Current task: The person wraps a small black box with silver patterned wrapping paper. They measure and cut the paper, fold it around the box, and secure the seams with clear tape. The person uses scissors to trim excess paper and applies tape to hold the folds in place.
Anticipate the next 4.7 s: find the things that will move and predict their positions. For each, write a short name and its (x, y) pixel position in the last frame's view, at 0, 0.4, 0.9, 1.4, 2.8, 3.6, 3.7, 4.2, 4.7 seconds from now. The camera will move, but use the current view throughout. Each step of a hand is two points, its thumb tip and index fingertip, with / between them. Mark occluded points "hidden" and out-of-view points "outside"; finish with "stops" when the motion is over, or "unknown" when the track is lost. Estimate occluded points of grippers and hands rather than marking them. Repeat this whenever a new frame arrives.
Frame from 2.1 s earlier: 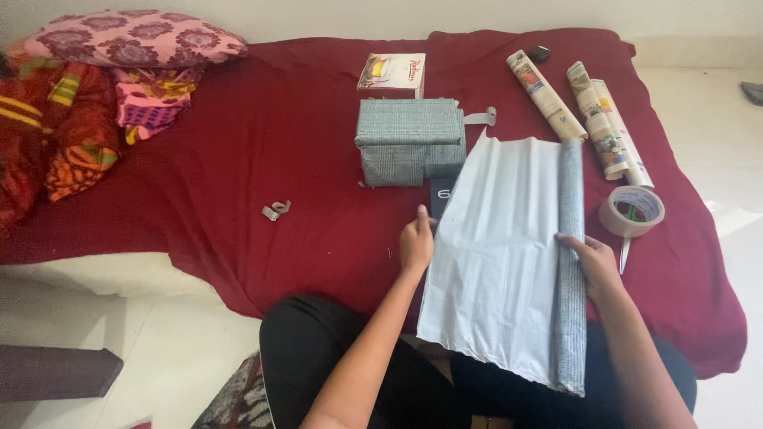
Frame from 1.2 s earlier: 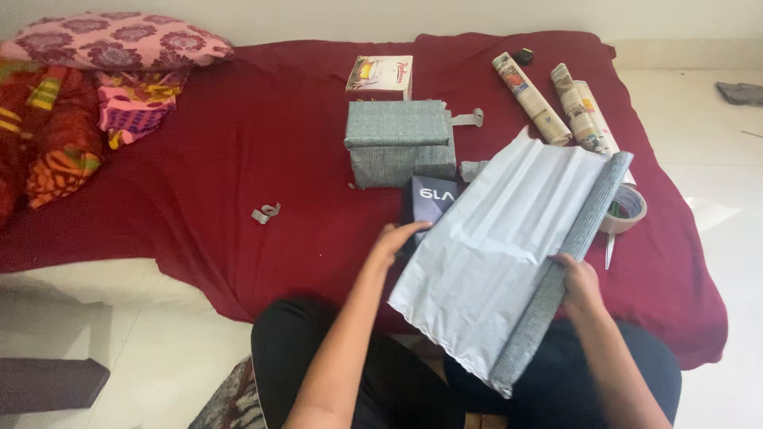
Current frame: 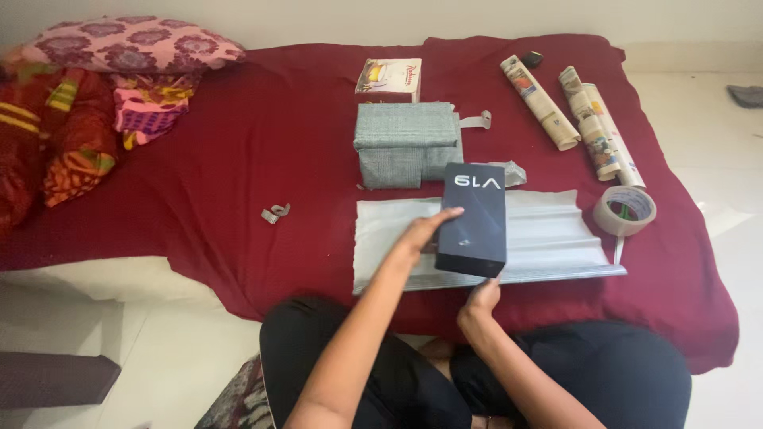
silver patterned wrapping paper roll: (513, 242) (497, 243) (497, 243) (485, 253) (492, 268) (485, 238) (487, 237) (488, 230) (480, 236)
black V19 box: (473, 218) (474, 227) (473, 233) (475, 241) (469, 224) stops
left hand: (458, 213)/(456, 223) (465, 229)/(464, 235) (464, 235)/(463, 246) (469, 318)/(459, 288) (475, 314)/(480, 281) (450, 210)/(438, 195) (445, 213)/(435, 192) (437, 209)/(445, 207) (454, 225)/(448, 221)
right hand: (500, 271)/(483, 268) (483, 283)/(524, 287) (467, 276)/(513, 234) (498, 281)/(512, 222) (517, 312)/(503, 284) (502, 251)/(495, 236) (504, 255)/(499, 240) (510, 252)/(496, 232) (505, 243)/(496, 219)

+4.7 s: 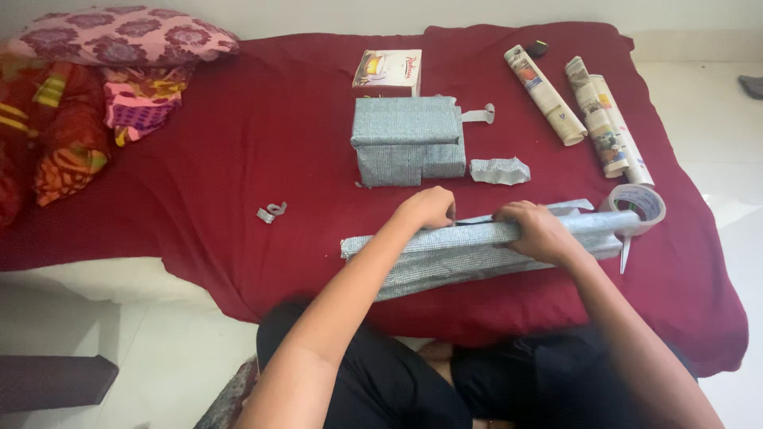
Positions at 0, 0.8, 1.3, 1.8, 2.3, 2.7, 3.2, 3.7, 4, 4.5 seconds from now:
silver patterned wrapping paper roll: (479, 248) (481, 240) (475, 243) (476, 240) (473, 245) (459, 272) (456, 272) (455, 270) (465, 269) (472, 262)
left hand: (454, 224)/(449, 219) (449, 230)/(453, 206) (446, 223)/(450, 209) (443, 226)/(445, 215) (443, 232)/(440, 215) (440, 258)/(419, 245) (437, 258)/(420, 243) (455, 268)/(425, 249) (429, 242)/(427, 243) (444, 247)/(450, 256)
right hand: (507, 244)/(498, 219) (482, 222)/(487, 201) (496, 211)/(490, 202) (482, 219)/(486, 194) (492, 247)/(531, 231) (482, 244)/(490, 215) (432, 234)/(454, 240) (422, 233)/(445, 240) (448, 232)/(464, 241) (474, 225)/(481, 230)

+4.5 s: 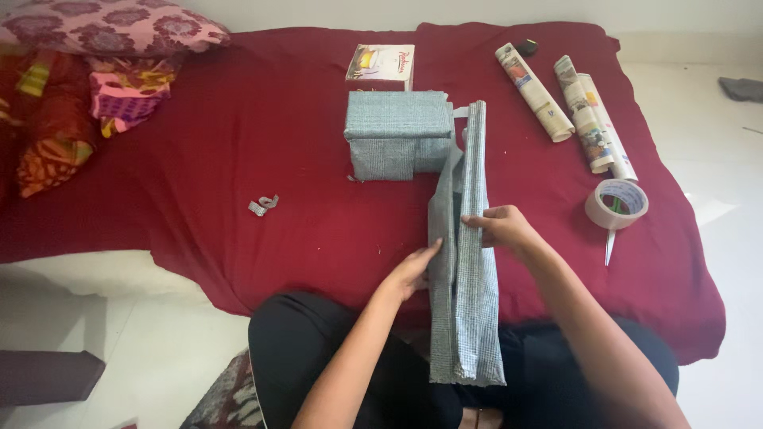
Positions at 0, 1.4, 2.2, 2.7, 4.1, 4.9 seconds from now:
black V19 box: (457, 220) (413, 235) stops
roll of clear tape: (616, 204) (616, 204) (614, 202) (597, 208) stops
green-handled scissors: (612, 237) (612, 237) (628, 228) (666, 169) (553, 202) (553, 202)
stack of silver wrapped boxes: (398, 132) (398, 132) (398, 132) (398, 132) (396, 121) (366, 119)
left hand: (438, 240)/(443, 250) (420, 250)/(391, 218) (470, 261)/(465, 252) (494, 279)/(492, 275) (364, 131)/(349, 147) (337, 119)/(316, 135)
right hand: (467, 218)/(474, 224) (525, 240)/(542, 237) (621, 239)/(633, 248) (682, 219)/(685, 210) (444, 97)/(447, 117) (418, 112)/(424, 135)

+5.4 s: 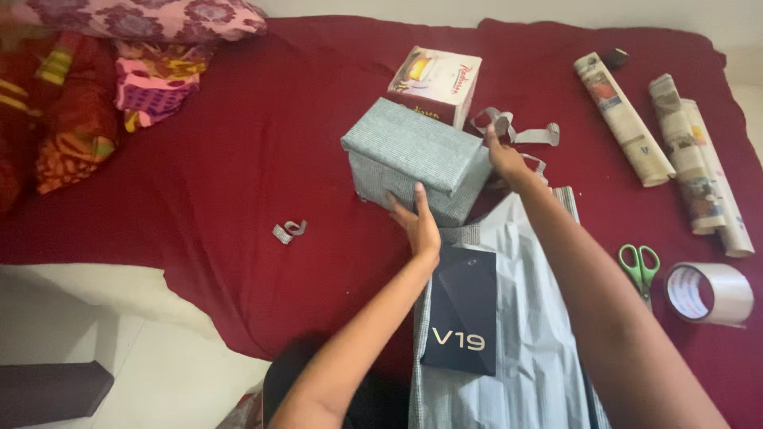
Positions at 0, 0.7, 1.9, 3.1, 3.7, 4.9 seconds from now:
silver patterned wrapping paper roll: (510, 310) (510, 310) (499, 309) (497, 269) (500, 271) (508, 266)
black V19 box: (460, 310) (460, 310) (456, 315) (466, 281) stops
stack of silver wrapped boxes: (417, 163) (342, 150) (329, 163) stops
left hand: (417, 186)/(382, 195) (294, 143)/(308, 143) (430, 270)/(415, 262) (402, 245)/(388, 233) (423, 240)/(423, 243) (418, 249)/(426, 239)
right hand: (492, 126)/(495, 150) (395, 182)/(395, 182) (552, 275)/(587, 260) (579, 275)/(612, 249) (580, 289)/(610, 260) (422, 234)/(426, 244)

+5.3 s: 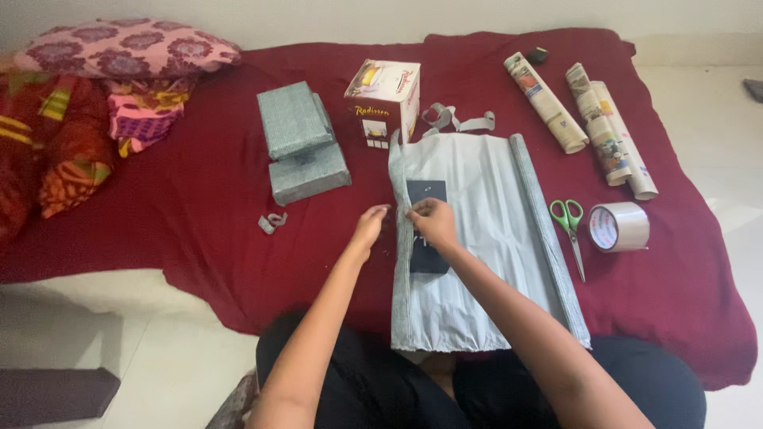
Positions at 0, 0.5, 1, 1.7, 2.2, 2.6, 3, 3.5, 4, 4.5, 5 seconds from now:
silver patterned wrapping paper roll: (479, 238) (455, 279) (434, 275) (468, 260) (478, 244) (472, 242) (467, 238) (488, 230) (440, 231) (426, 233) (430, 226)
white and maroon Radisson box: (383, 101) (325, 117) (293, 62) (381, 81) stops
left hand: (383, 208)/(390, 204) (328, 129)/(309, 153) (298, 114)/(296, 111) (389, 170)/(391, 169) (407, 211)/(405, 218) (405, 217)/(394, 206) (411, 226)/(395, 208) (420, 227)/(398, 198) (436, 233)/(421, 214) (398, 232)/(408, 227) (395, 219)/(403, 215)
right hand: (407, 211)/(413, 212) (369, 256)/(375, 257) (345, 265)/(351, 266) (399, 234)/(403, 233) (418, 221)/(426, 218) (417, 237)/(427, 211) (528, 233)/(545, 215) (555, 186)/(549, 181) (418, 210)/(426, 198) (387, 215)/(399, 212) (409, 202)/(418, 193)

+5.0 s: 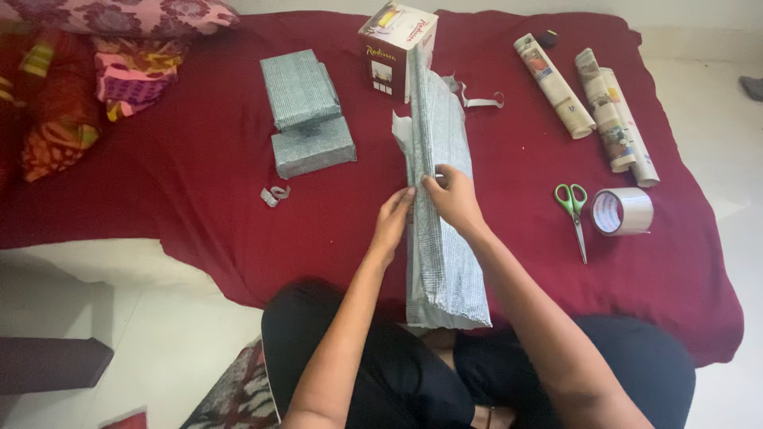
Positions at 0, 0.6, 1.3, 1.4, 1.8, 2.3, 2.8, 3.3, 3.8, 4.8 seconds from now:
silver patterned wrapping paper roll: (444, 203) (511, 218) (474, 220) (467, 221) (466, 220) (475, 220) stops
black V19 box: hidden (446, 204) (419, 204) (419, 204) (419, 204) (422, 201) (423, 202) (424, 205) (422, 204) (457, 197)
left hand: (409, 194)/(416, 191) (428, 211)/(421, 216) (366, 212)/(365, 218) (357, 214)/(359, 219) (355, 210)/(351, 211) (378, 204)/(378, 201) (394, 186)/(393, 173) (412, 180)/(399, 160) (402, 186)/(393, 172) (458, 206)/(441, 196)
right hand: (426, 176)/(434, 168) (602, 201)/(604, 191) (567, 219)/(574, 202) (565, 223)/(573, 207) (466, 200)/(479, 186) (391, 222)/(418, 189) (418, 212)/(448, 196) (417, 214)/(448, 197) (418, 214)/(452, 195) (483, 206)/(476, 205)

